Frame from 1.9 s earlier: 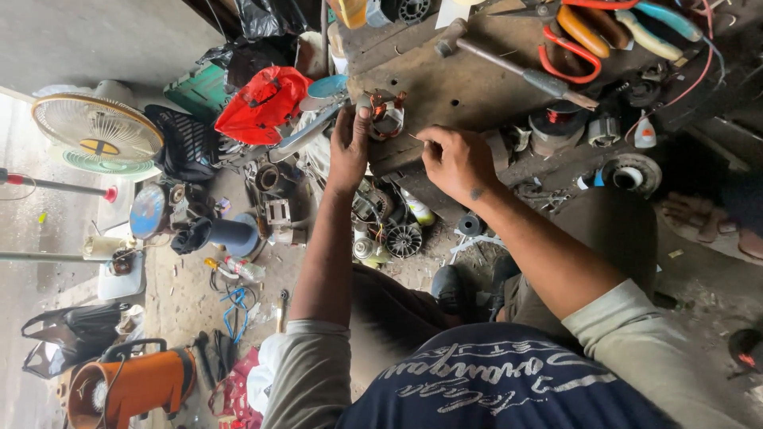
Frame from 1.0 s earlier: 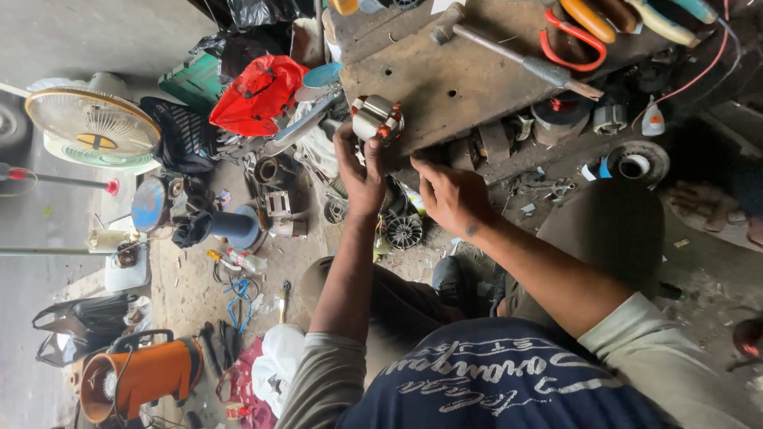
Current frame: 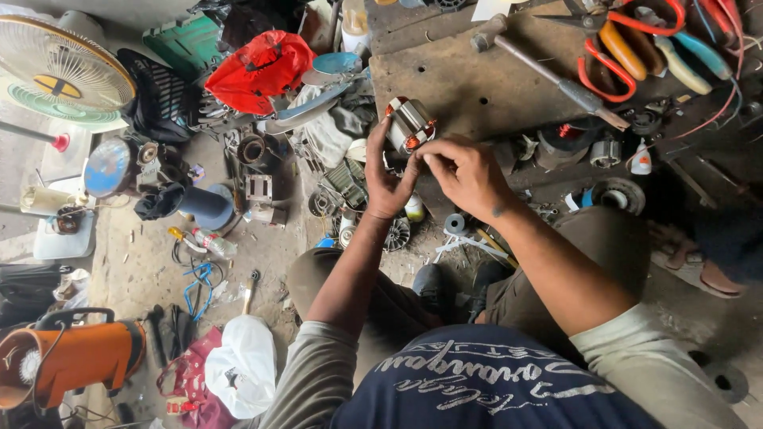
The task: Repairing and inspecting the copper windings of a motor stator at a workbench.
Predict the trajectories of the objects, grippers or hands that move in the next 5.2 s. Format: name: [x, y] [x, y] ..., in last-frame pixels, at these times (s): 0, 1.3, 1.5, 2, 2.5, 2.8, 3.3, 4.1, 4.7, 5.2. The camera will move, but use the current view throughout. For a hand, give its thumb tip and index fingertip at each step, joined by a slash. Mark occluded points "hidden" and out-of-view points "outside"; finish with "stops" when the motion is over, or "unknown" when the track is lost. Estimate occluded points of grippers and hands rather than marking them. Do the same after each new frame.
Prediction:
motor stator with copper windings: [410, 124] [419, 123] [419, 123] [414, 122] [414, 119] [418, 109] [420, 104] [414, 111] [407, 125] [408, 126]
left hand: [421, 152]/[387, 118] [414, 123]/[422, 94] [414, 120]/[420, 91] [385, 124]/[390, 98] [412, 146]/[390, 114] [418, 120]/[398, 87] [422, 106]/[405, 81] [415, 129]/[390, 91] [416, 162]/[382, 111] [430, 155]/[384, 114]
right hand: [428, 154]/[416, 152] [483, 175]/[471, 160] [486, 170]/[475, 159] [447, 132]/[442, 131] [443, 130]/[446, 128] [442, 125]/[443, 123] [440, 120]/[442, 119] [438, 178]/[428, 166] [431, 197]/[415, 178] [430, 160]/[419, 155]

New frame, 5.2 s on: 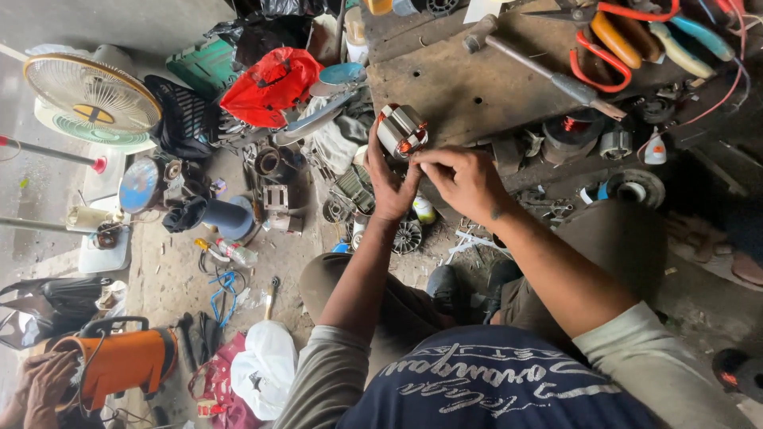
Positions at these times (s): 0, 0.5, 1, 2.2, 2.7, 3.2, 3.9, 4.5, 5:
motor stator with copper windings: [402, 130] [403, 132] [406, 133] [403, 134] [404, 130] [400, 126] [410, 119] [402, 109] [408, 109]
left hand: [426, 157]/[378, 119] [420, 157]/[379, 121] [420, 158]/[380, 124] [397, 111]/[405, 99] [388, 107]/[392, 95] [374, 119]/[375, 102] [414, 132]/[398, 102] [398, 96]/[393, 91] [413, 101]/[402, 97]
right hand: [423, 163]/[412, 159] [413, 149]/[420, 150] [441, 173]/[437, 155] [416, 151]/[412, 152] [468, 168]/[456, 161] [437, 140]/[433, 137] [435, 135]/[436, 129] [447, 134]/[450, 130] [450, 132]/[446, 127]

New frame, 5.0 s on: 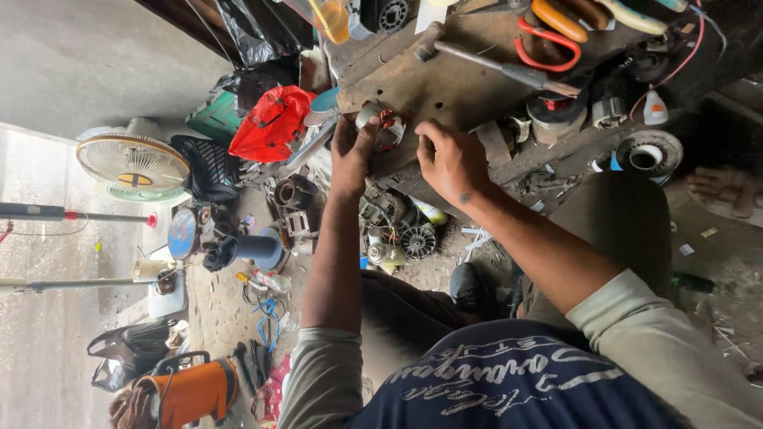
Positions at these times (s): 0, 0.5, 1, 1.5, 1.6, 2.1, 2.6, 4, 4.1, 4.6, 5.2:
motor stator with copper windings: [379, 125] [379, 130] [370, 146] [381, 146] [382, 144] [389, 146] [391, 145] [386, 156] stops
small metal hammer: [496, 64] [496, 64] [496, 64] [496, 64] [496, 64] [458, 178] [454, 179] [459, 119] stops
left hand: [380, 118]/[373, 115] [374, 133]/[365, 123] [376, 165]/[346, 135] [389, 169]/[360, 136] [391, 170]/[362, 139] [411, 170]/[365, 142] [410, 173]/[368, 144] [395, 188]/[361, 154] [394, 187]/[362, 154] [391, 187]/[358, 151] [400, 183]/[362, 148]
right hand: [424, 139]/[420, 135] [430, 180]/[421, 175] [421, 195]/[405, 182] [481, 113]/[478, 100] [504, 74]/[510, 49] [478, 188]/[464, 166] [466, 189]/[452, 170] [403, 178]/[407, 179] [402, 178]/[407, 179] [397, 179]/[399, 178] [412, 173]/[414, 174]

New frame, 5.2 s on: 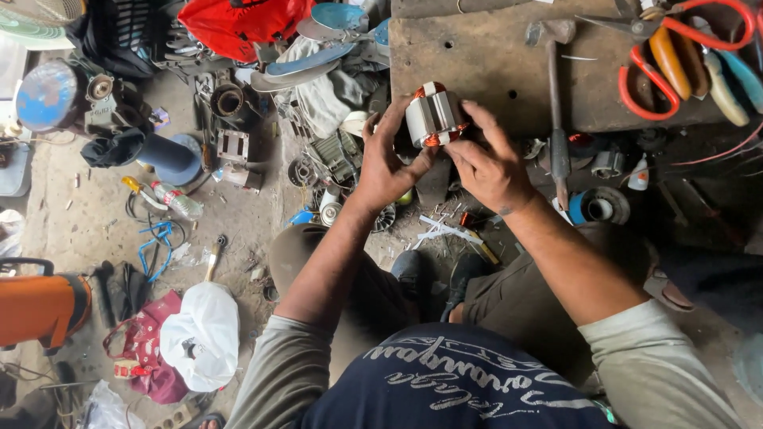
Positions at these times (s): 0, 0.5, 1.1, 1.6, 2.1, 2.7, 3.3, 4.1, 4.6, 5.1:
motor stator with copper windings: [434, 116] [436, 100] [436, 112] [449, 99] [454, 99] [450, 104] [451, 112] [433, 103] [432, 111] [409, 96]
small metal hammer: [556, 113] [556, 113] [551, 106] [511, 171] [504, 168] [517, 173] [595, 83] stops
left hand: [435, 151]/[414, 96] [398, 143]/[381, 126] [448, 139]/[404, 66] [449, 121]/[455, 67] [457, 113]/[465, 81] [451, 132]/[446, 64] [442, 75]/[454, 54] [417, 130]/[415, 82] [403, 140]/[410, 98] [397, 132]/[389, 95]
right hand: [448, 145]/[450, 147] [457, 134]/[461, 115] [537, 143]/[557, 96] [513, 201]/[515, 168] [503, 198]/[509, 167] [523, 193]/[523, 168] [467, 166]/[476, 132] [465, 159]/[450, 137] outside outside/[584, 393]

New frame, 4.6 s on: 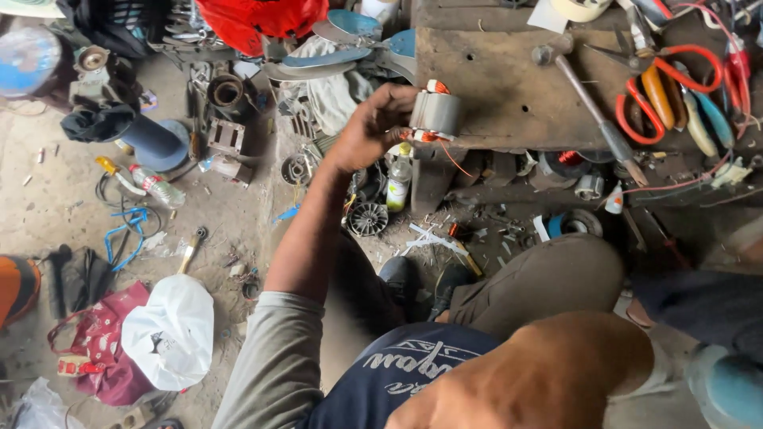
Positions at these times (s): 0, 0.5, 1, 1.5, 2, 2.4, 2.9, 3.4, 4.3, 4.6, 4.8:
motor stator with copper windings: [435, 113] [415, 96] [428, 95] [445, 81] [452, 81] [451, 92] [446, 94] [433, 89] [423, 91] stops
left hand: [403, 140]/[417, 98] [398, 131]/[395, 93] [405, 114]/[404, 77] [426, 92]/[414, 81] [428, 67]/[421, 94] [430, 66]/[418, 94] [427, 71]/[424, 94] [416, 112]/[414, 72] [400, 110]/[406, 73] stops
right hand: [478, 427]/outside outside/[583, 386] [460, 136]/[454, 70] [461, 109]/[471, 70] [470, 101]/[475, 86] [475, 102]/[484, 90] [479, 102]/[481, 91] [469, 109]/[464, 98] [463, 123]/[461, 119] [449, 126]/[462, 84] [444, 129]/[462, 87]

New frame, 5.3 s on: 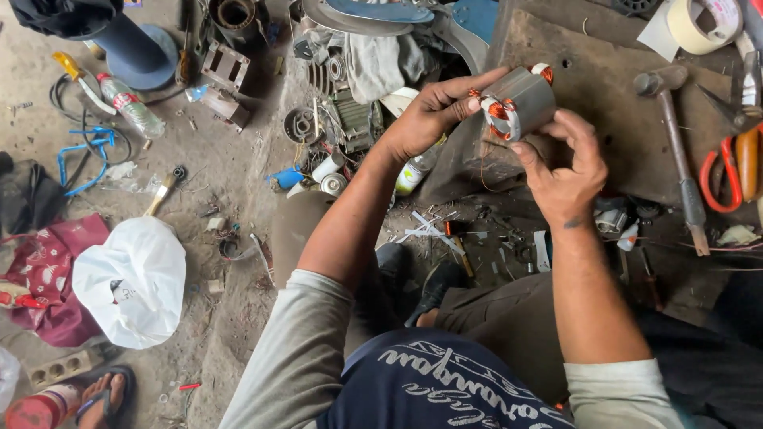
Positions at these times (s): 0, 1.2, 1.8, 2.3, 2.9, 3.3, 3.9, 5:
motor stator with copper windings: [516, 102] [522, 98] [525, 98] [519, 109] [512, 108] [521, 122] [529, 116] [515, 130]
left hand: [483, 106]/[501, 75] [486, 139]/[501, 72] [491, 136]/[502, 76] [502, 142]/[501, 77] [497, 144]/[497, 82] [503, 155]/[499, 110] [514, 144]/[495, 87] [500, 172]/[527, 106]
right hand: [515, 144]/[557, 114] [530, 139]/[558, 104] [534, 139]/[555, 106] [533, 140]/[546, 115] [535, 138]/[545, 119] [507, 158]/[548, 98] [536, 138]/[554, 96] [502, 170]/[553, 123]

